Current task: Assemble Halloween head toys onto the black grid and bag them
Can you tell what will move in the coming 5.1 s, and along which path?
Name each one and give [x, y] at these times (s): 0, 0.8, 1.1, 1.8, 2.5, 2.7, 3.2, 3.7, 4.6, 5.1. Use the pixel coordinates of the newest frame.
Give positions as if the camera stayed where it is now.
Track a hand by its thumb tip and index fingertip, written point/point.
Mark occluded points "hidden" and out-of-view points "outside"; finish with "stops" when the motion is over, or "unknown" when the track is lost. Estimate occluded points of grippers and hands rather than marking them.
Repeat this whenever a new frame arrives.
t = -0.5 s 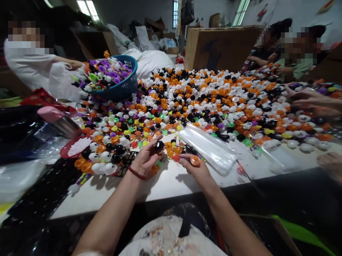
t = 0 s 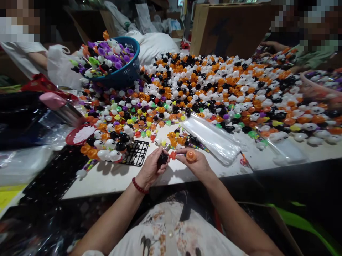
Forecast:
black head toy: [162, 159] [166, 165] [169, 150] [189, 132] stops
orange pumpkin head toy: [191, 156] [182, 167] [192, 151] [180, 154] [194, 157] [195, 153] [189, 154] [186, 157] [188, 150] [181, 140]
toy stick with red bead: [173, 155] [175, 149] [176, 147] [182, 147] [188, 147] [188, 143] [179, 145] [178, 149] [203, 157] [220, 162]
white ghost head: hidden hidden hidden hidden hidden [178, 111] [174, 138] [172, 142] [182, 138] [229, 160]
left hand: [164, 147]/[167, 154] [162, 149]/[168, 160] [162, 144]/[167, 150] [168, 135]/[166, 136] [171, 115]/[169, 114] [170, 118]/[168, 119] [170, 143]/[170, 143] [172, 145]/[171, 152] [161, 115]/[158, 112] [162, 124]/[163, 131]
right hand: [177, 156]/[176, 153] [168, 164]/[169, 166] [181, 148]/[179, 147] [180, 148]/[175, 135] [190, 155]/[184, 148] [191, 152]/[186, 143] [185, 151]/[179, 145] [183, 154]/[177, 152] [191, 146]/[184, 139] [180, 145]/[177, 136]

